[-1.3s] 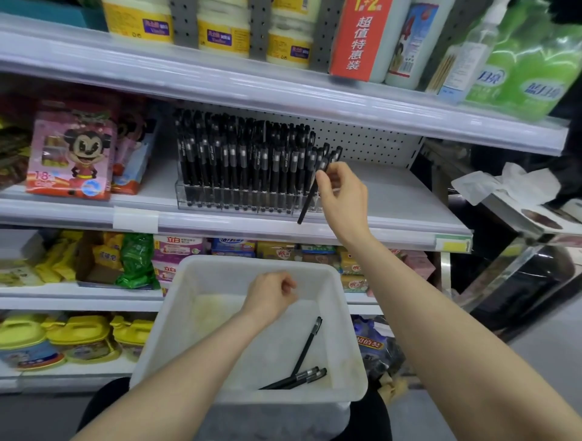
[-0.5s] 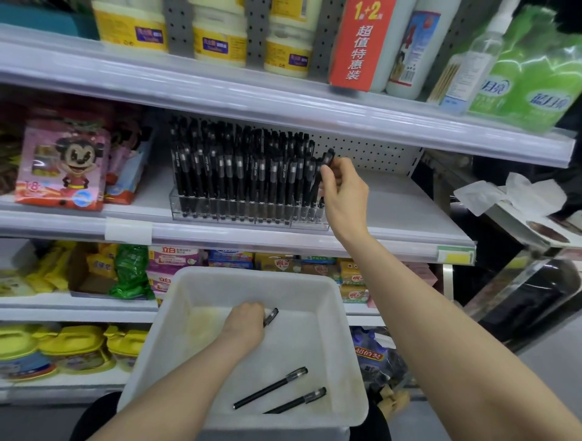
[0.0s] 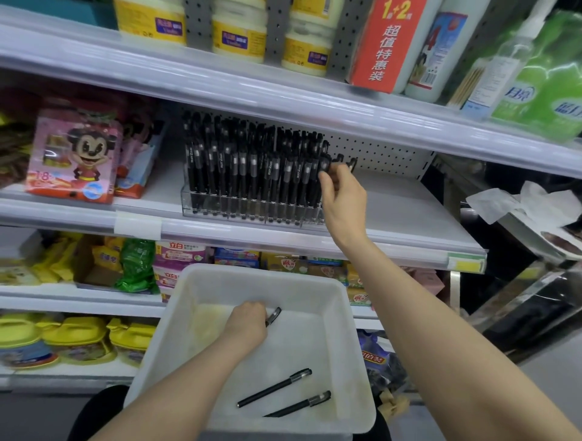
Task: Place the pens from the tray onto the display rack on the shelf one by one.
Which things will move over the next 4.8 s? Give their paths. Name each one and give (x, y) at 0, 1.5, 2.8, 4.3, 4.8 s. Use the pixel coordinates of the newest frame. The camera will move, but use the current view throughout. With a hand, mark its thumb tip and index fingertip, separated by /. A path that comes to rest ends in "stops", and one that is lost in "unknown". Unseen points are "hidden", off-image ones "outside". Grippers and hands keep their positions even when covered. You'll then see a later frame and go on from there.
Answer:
black pen: (271, 318) (330, 216) (345, 176) hidden hidden
black pen: (275, 387) (275, 387) (291, 239) (332, 203) (356, 174)
left hand: (258, 320)/(262, 320) (283, 350)/(285, 341) (295, 221)/(296, 213) (316, 203)/(320, 192) (307, 358)/(305, 342)
right hand: (325, 171)/(324, 175) (334, 203)/(330, 205) (350, 153)/(345, 162) (326, 209)/(326, 206) (353, 177)/(349, 178)

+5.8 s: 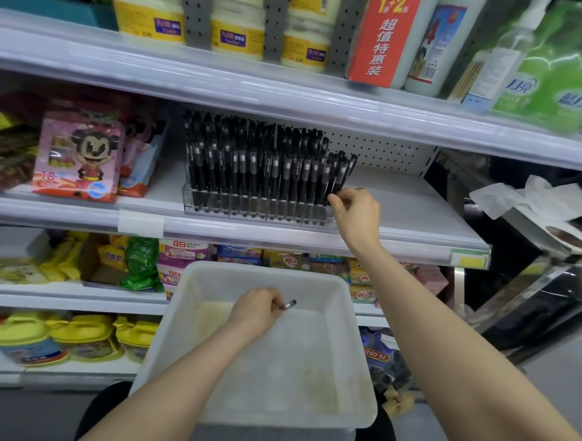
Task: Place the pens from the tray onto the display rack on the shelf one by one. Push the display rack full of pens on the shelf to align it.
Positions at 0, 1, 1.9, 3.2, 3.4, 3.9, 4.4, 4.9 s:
black pen: (284, 306) (351, 190) (346, 181) hidden hidden hidden hidden hidden
clear display rack of black pens: (261, 188) (261, 188) (261, 188) (322, 194) (359, 196) (382, 192) (384, 191) (393, 192)
clear display rack of black pens: (255, 135) (255, 135) (255, 135) (255, 135) (255, 135) (255, 135) (255, 135) (246, 150)
left hand: (280, 307)/(283, 304) (302, 227)/(309, 207) (284, 236)/(298, 203) (256, 222)/(241, 193) (295, 219)/(282, 192) (316, 215)/(311, 186) (295, 216)/(287, 189) (212, 193)/(189, 166)
right hand: (332, 192)/(333, 198) (343, 203)/(343, 204) (340, 192)/(343, 195) (386, 218)/(387, 216) (418, 222)/(418, 222) (434, 222)/(440, 216) (376, 232)/(380, 197) (283, 199)/(302, 186)

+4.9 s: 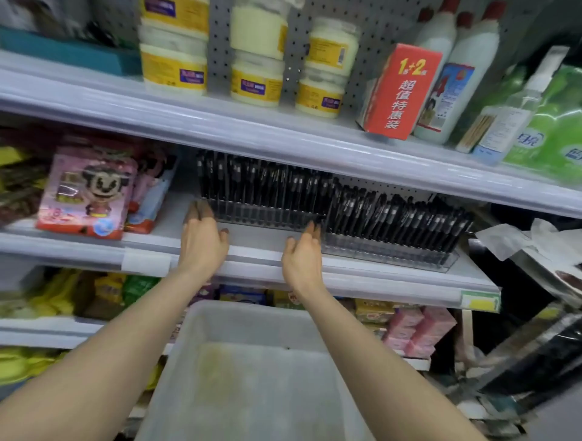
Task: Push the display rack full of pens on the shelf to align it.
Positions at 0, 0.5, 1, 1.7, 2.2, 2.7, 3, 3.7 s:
clear display rack of black pens: (395, 231) (395, 231) (395, 231) (395, 231) (395, 231) (395, 231) (406, 234) (401, 228)
clear display rack of black pens: (264, 195) (266, 193) (266, 194) (258, 194) (249, 205) (253, 212) stops
left hand: (222, 231)/(199, 202) (226, 222)/(190, 197) (212, 215)/(186, 189) (200, 218)/(187, 190) (190, 230)/(175, 202) (238, 253)/(240, 224) (359, 272)/(355, 240) (373, 252)/(344, 218)
right hand: (294, 237)/(312, 224) (302, 233)/(327, 218) (299, 234)/(325, 213) (297, 230)/(325, 205) (305, 250)/(330, 216) (342, 269)/(350, 236) (428, 288)/(450, 261) (452, 273)/(466, 252)

